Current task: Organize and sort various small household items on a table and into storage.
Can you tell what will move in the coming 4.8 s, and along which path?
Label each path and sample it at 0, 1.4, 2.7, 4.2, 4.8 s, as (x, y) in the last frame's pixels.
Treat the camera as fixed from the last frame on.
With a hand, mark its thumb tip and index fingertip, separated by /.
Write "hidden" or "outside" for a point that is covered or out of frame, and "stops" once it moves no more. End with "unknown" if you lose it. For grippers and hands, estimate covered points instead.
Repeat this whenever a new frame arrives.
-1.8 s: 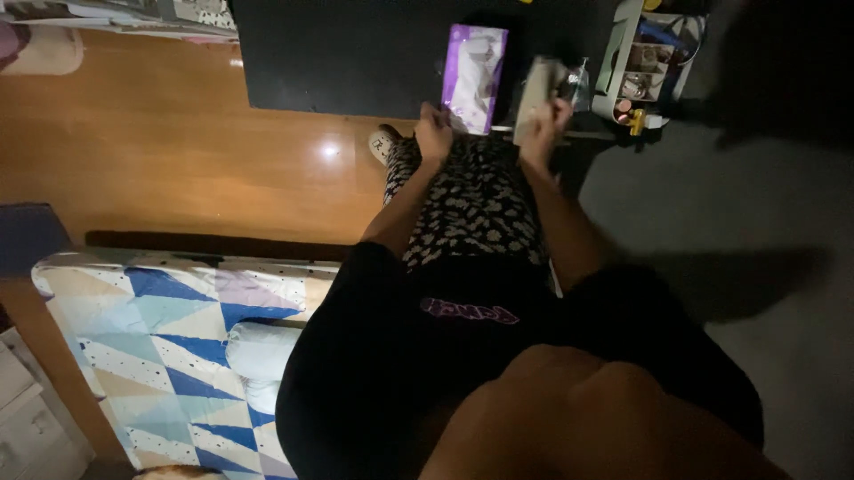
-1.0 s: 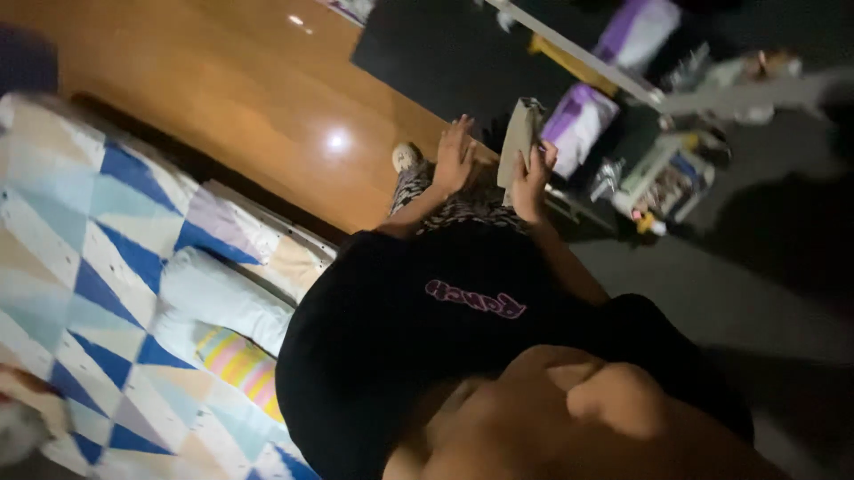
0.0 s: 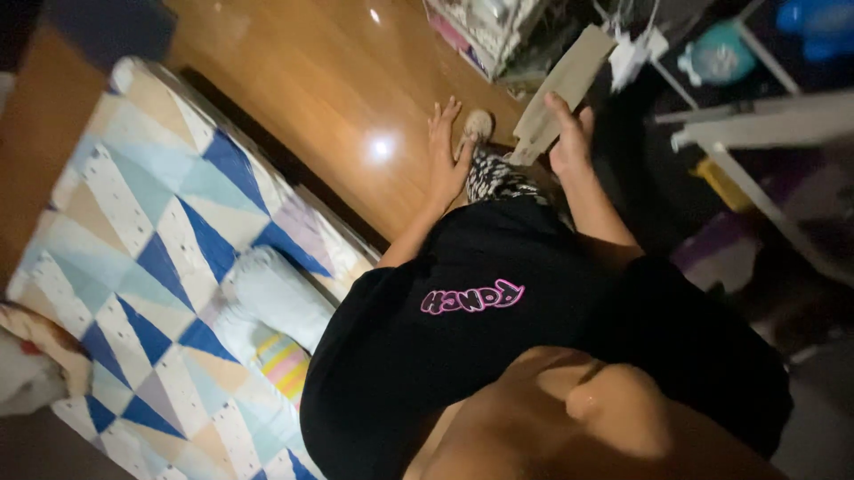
beige cloth: (563, 91) (570, 99) (567, 75) (575, 66) (598, 172)
first aid box with red cross: hidden (553, 26) (523, 0) outside (677, 138)
left hand: (474, 133)/(459, 102) (530, 54)/outside (502, 62)/outside (532, 29)/outside (573, 160)/(592, 126)
right hand: (552, 98)/(556, 88) (557, 107)/(555, 102) (563, 78)/(554, 69) (553, 70)/(567, 58) (580, 183)/(577, 175)

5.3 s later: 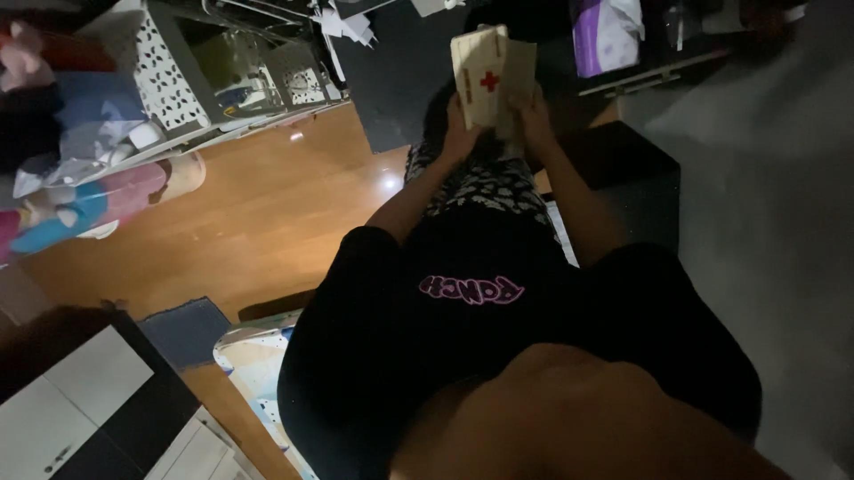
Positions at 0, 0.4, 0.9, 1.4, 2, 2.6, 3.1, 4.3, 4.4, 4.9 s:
beige cloth: (518, 83) (522, 81) (539, 94) (450, 125) (303, 181) (291, 203) (315, 180) (338, 188) (335, 198) (401, 132)
first aid box with red cross: (480, 76) (484, 73) (539, 180) stops
round white case: hidden hidden hidden hidden hidden hidden hidden (314, 155) (326, 137) (479, 86)
small squarish white case: (144, 135) (144, 135) (144, 135) (144, 135) (144, 135) (343, 115) (339, 138) (343, 132) (364, 116) (478, 111)
left hand: (487, 117)/(461, 86) (489, 117)/(464, 85) (477, 135)/(451, 101) (414, 168)/(381, 152) (335, 213)/(296, 175) (316, 211)/(285, 181) (334, 193)/(327, 178) (349, 193)/(337, 182) (328, 193)/(314, 183) (409, 158)/(389, 127)
right hand: (513, 97)/(520, 75) (515, 91)/(530, 76) (532, 103)/(546, 80) (448, 133)/(447, 105) (306, 191)/(301, 163) (346, 116)/(348, 107) (355, 132)/(338, 126) (342, 149)/(346, 132) (355, 129)/(362, 115) (479, 71)/(482, 63)

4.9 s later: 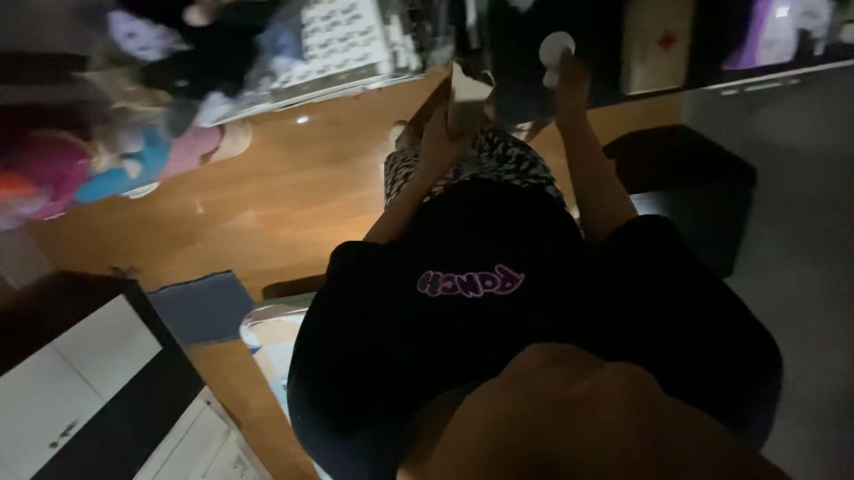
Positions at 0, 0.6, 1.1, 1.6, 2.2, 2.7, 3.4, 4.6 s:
beige cloth: (467, 97) (487, 81) (485, 80) (485, 81) (470, 67) (376, 72) (425, 89) (403, 98)
round white case: (556, 49) (546, 48) (542, 59) stops
small squarish white case: (551, 77) (536, 74) (532, 68) (536, 75) (519, 113) stops
blue bin of accessories: (213, 56) (213, 56) (213, 56) (213, 56) (213, 56) (213, 56) (300, 122) (268, 148)
clear plastic bag with purple print: (143, 35) (143, 35) (143, 35) (143, 35) (143, 35) (143, 35) (143, 35) (143, 177)
left hand: (474, 125)/(454, 92) (491, 105)/(464, 97) (488, 106)/(467, 104) (489, 102)/(466, 106) (472, 111)/(450, 87) (268, 179)/(241, 175) (210, 127)/(220, 93) (219, 144)/(218, 122)
right hand: (551, 37)/(551, 29) (563, 30)/(548, 61) (556, 48)/(547, 58) (537, 80)/(537, 86) (484, 86)/(470, 73) (367, 99)/(370, 66) (417, 119)/(417, 112) (399, 113)/(379, 110)

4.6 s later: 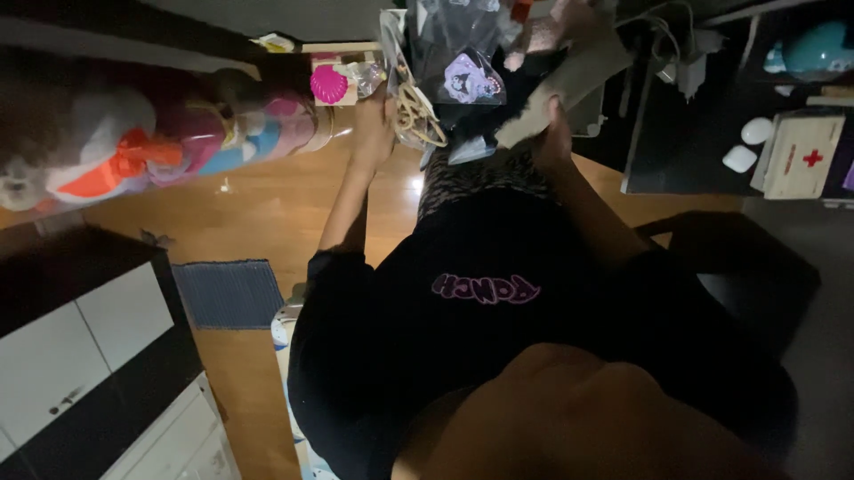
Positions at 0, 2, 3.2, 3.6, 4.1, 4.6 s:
beige cloth: (567, 83) (664, 99) (505, 89) (504, 80) (510, 44) (508, 140)
blue bin of accessories: (480, 96) (633, 57) (560, 23) stops
left hand: (393, 97)/(395, 75) (541, 79)/(537, 62) (476, 110)/(468, 99) (485, 96)/(474, 85) (486, 84)/(473, 71) (474, 126)/(469, 113)
right hand: (559, 98)/(535, 93) (667, 97)/(660, 90) (511, 102)/(520, 78) (509, 92)/(517, 70) (500, 52)/(496, 50) (520, 141)/(518, 132)

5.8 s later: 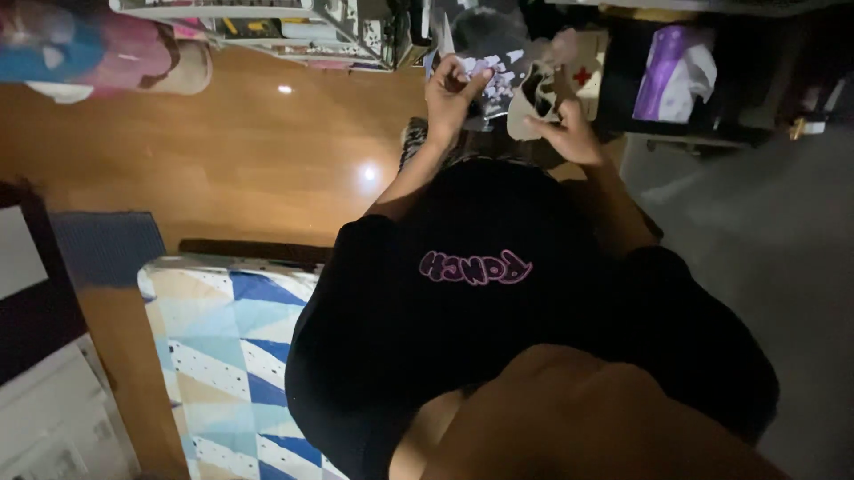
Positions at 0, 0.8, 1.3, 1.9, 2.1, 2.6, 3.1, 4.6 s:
beige cloth: (536, 100) (533, 130) (505, 133) (493, 136) (488, 138) (483, 140) (610, 92) hidden
clear plastic bag with purple print: (487, 73) (499, 104) (485, 90) (483, 106) (478, 108) (468, 109) (489, 108) hidden
left hand: (484, 72)/(463, 80) (481, 132)/(445, 103) (467, 101)/(433, 80) (457, 107)/(428, 73) (458, 110)/(428, 78) (450, 115)/(423, 85) (458, 108)/(455, 80) (594, 165)/(607, 118)
right hand: (524, 118)/(528, 103) (532, 128)/(523, 114) (506, 121)/(506, 101) (512, 127)/(500, 109) (515, 128)/(499, 108) (504, 119)/(491, 108) (582, 112)/(633, 96) (633, 144)/(641, 112)

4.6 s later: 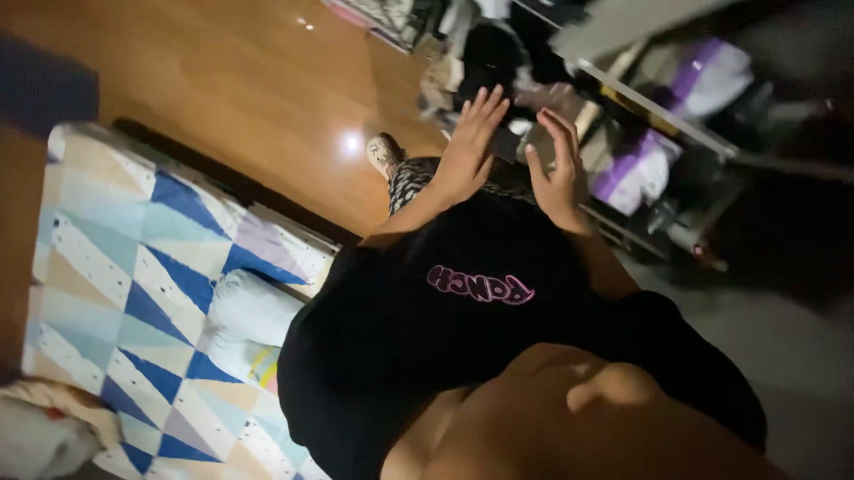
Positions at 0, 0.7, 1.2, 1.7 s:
left hand: (491, 151)/(506, 102) (254, 100)/(218, 47) outside outside
right hand: (528, 142)/(540, 112) (290, 80)/(286, 47) outside outside

